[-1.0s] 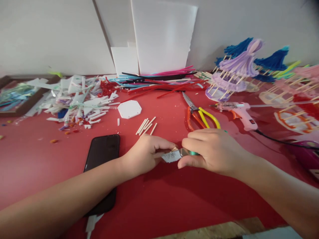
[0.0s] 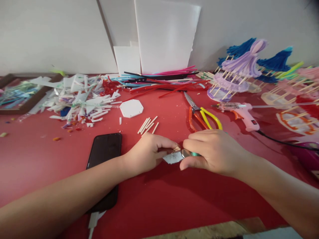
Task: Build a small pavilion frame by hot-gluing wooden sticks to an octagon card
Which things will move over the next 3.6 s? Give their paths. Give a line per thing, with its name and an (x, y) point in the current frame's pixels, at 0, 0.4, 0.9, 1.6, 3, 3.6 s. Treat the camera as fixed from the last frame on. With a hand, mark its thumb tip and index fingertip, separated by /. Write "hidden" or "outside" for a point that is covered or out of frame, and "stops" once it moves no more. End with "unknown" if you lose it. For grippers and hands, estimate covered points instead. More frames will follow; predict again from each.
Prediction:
utility knife with black and teal handle: (194, 154) (194, 154) (194, 154) (198, 124) (195, 137) (195, 137)
short wooden stick: (177, 149) (178, 149) (177, 150) (177, 150) (189, 123) (177, 116)
short wooden stick: (175, 149) (176, 149) (175, 150) (175, 150) (187, 126) (188, 115)
left hand: (175, 154)/(179, 160) (175, 156)/(179, 162) (175, 155)/(177, 163) (173, 153)/(179, 153) (174, 140)/(173, 132) (153, 130)/(155, 129)
right hand: (182, 167)/(193, 155) (181, 166)/(192, 155) (180, 165)/(192, 156) (191, 129)/(190, 123) (195, 122)/(195, 121) (192, 113)/(191, 112)

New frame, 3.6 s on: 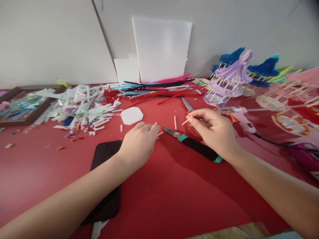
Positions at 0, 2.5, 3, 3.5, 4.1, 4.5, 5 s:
utility knife with black and teal handle: (193, 144) (193, 144) (193, 144) (193, 144) (199, 134) (191, 148) (193, 146)
short wooden stick: (186, 121) (172, 147) (172, 147) (172, 147) (172, 147) (173, 148) (175, 149)
short wooden stick: (159, 134) (174, 146) (173, 146) (174, 146) (174, 146) (175, 147) (176, 149)
left hand: (153, 136)/(155, 135) (172, 150)/(171, 148) (170, 149)/(172, 150) (170, 150)/(171, 151) (172, 151)/(172, 151) (167, 152)/(175, 153) (171, 154)/(178, 156)

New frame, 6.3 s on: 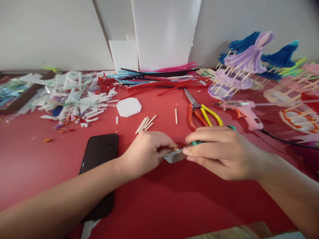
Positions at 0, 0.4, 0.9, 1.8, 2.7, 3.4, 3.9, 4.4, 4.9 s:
utility knife with black and teal handle: (198, 144) (195, 133) (212, 124) (197, 145) (193, 150) (198, 158) (201, 148) (196, 150) (192, 151)
short wooden stick: (175, 150) (172, 135) (169, 132) hidden hidden hidden hidden (168, 133) (168, 133)
short wooden stick: (177, 149) (174, 134) (168, 128) (174, 136) (176, 142) (178, 152) (174, 143) (164, 142) (172, 140)
left hand: (172, 150)/(177, 154) (168, 141)/(175, 142) (166, 131)/(170, 130) (171, 137)/(174, 148) (173, 142)/(173, 152) (176, 148)/(175, 163) (174, 140)/(169, 152) (167, 138)/(165, 152) (172, 141)/(169, 152)
right hand: (194, 156)/(187, 156) (192, 143)/(185, 141) (199, 126)/(197, 123) (186, 151)/(184, 148) (180, 155)/(185, 156) (182, 164)/(193, 166) (185, 150)/(195, 153) unknown

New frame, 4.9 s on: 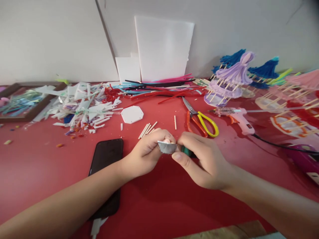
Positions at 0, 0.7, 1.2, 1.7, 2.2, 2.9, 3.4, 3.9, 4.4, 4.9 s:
utility knife with black and teal handle: (188, 152) (188, 155) (203, 134) (197, 137) (192, 136) (202, 145) stops
short wooden stick: (169, 137) (169, 137) (169, 137) (169, 137) (169, 137) (170, 143) (171, 142) (171, 142) (185, 120) (187, 122)
short wooden stick: (172, 143) (173, 148) (174, 163) (171, 139) (156, 130) (168, 140) (168, 141) (169, 142) (183, 121) (178, 122)
left hand: (172, 144)/(170, 153) (175, 145)/(168, 158) (176, 155)/(167, 169) (173, 140)/(176, 150) (158, 123)/(158, 122) (168, 143)/(170, 135) (164, 146)/(170, 136) (164, 146)/(170, 138) (151, 136)/(147, 132) (150, 131)/(150, 136)
right hand: (175, 154)/(183, 157) (174, 160)/(185, 162) (193, 135)/(202, 144) (182, 135)/(193, 143) (183, 135)/(186, 135) (177, 142)/(174, 144) (172, 144)/(168, 141) (172, 143)/(171, 142) (186, 113)/(186, 110) (186, 117)/(189, 114)

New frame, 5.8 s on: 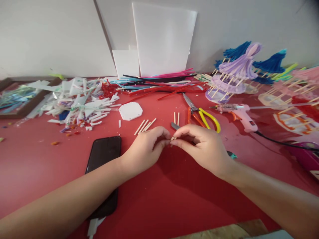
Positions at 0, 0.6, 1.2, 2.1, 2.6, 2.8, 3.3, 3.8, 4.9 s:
utility knife with black and teal handle: (201, 140) (201, 140) (201, 140) (196, 137) (198, 137) (189, 147) (189, 151) (191, 152) (216, 121)
short wooden stick: (173, 141) (173, 143) (173, 142) (182, 158) stops
short wooden stick: (171, 141) (171, 142) (171, 142) (164, 128) (165, 128) (169, 135) (173, 139) (175, 143) (178, 169)
left hand: (162, 142)/(171, 143) (164, 145)/(168, 146) (167, 144)/(169, 143) (164, 129)/(166, 133) (163, 129)/(166, 135) (165, 135)/(167, 143) (176, 141)/(174, 146) (177, 144)/(173, 150) (181, 159)/(175, 171)
right hand: (173, 141)/(175, 140) (171, 143)/(173, 144) (173, 141)/(174, 140) (188, 138)/(188, 136) (186, 138)/(190, 138) (177, 149)/(182, 150) (175, 154)/(179, 152) (175, 156)/(183, 157) (201, 127)/(212, 137)

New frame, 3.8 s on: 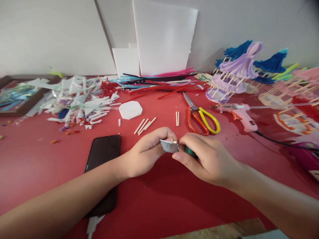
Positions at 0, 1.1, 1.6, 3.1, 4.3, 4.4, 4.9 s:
utility knife with black and teal handle: (190, 151) (216, 121) (193, 155) (195, 125) (194, 152) (196, 151) (205, 143)
short wooden stick: (181, 157) (181, 157) (181, 157) (181, 157) (171, 145) (174, 141) (186, 136)
short wooden stick: (174, 142) (177, 167) (174, 144) hidden (184, 118) stops
short wooden stick: (150, 123) (150, 123) (150, 123) (150, 123) (162, 127) (160, 125) (175, 133)
left hand: (176, 143)/(173, 149) (180, 157)/(174, 170) (177, 142)/(171, 151) (149, 129)/(145, 125) (156, 129)/(165, 125) (158, 128)/(164, 120) (173, 139)/(174, 140)
right hand: (175, 155)/(183, 156) (201, 126)/(212, 137) (178, 156)/(192, 162) (186, 126)/(182, 118) (185, 150)/(177, 147) (187, 151)/(178, 148) (189, 140)/(184, 137)

